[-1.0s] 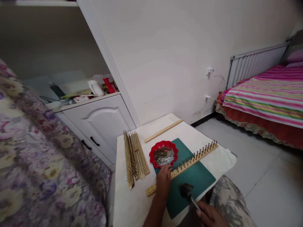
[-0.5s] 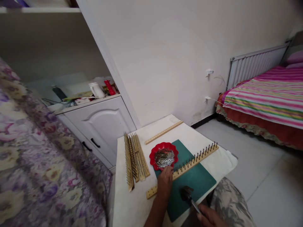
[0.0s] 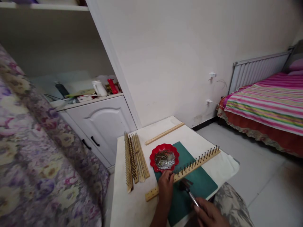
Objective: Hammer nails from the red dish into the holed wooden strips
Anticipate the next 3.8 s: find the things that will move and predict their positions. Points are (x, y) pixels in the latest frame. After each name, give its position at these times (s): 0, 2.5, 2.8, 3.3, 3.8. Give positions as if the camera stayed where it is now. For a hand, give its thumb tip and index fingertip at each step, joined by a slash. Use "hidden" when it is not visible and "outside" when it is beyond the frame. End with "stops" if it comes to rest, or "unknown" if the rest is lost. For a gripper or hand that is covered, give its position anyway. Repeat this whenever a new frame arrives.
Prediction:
metal nail: hidden (158, 159) (170, 180) (173, 180) (175, 179)
left hand: (173, 174)/(175, 176) (158, 163)/(159, 162) (166, 184)/(168, 184) (170, 182)/(173, 183) (174, 180)/(176, 181)

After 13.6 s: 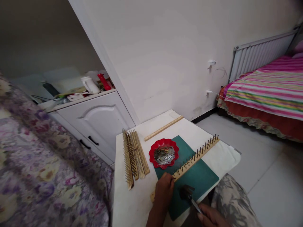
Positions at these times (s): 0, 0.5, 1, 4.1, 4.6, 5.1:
claw hammer: hidden hidden (184, 185) (190, 201) (187, 196) (183, 191)
left hand: (171, 180)/(174, 183) (175, 179)/(176, 182) (173, 181)/(176, 184) (168, 177)/(168, 176) (169, 178)/(170, 178) (169, 179)/(172, 180)

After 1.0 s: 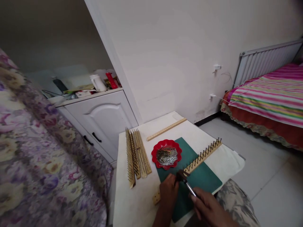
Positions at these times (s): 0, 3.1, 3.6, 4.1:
claw hammer: (188, 185) (193, 202) (190, 197) (187, 192)
left hand: (176, 182)/(178, 185) (171, 177)/(171, 176) (172, 178)/(173, 178) (172, 179)/(174, 181)
right hand: (191, 195)/(195, 208) (197, 214)/(195, 221) unknown

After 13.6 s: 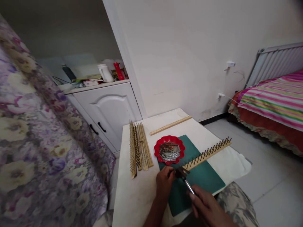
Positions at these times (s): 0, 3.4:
claw hammer: (187, 183) (191, 192)
right hand: (189, 193)/(191, 205) (193, 199)/(195, 211)

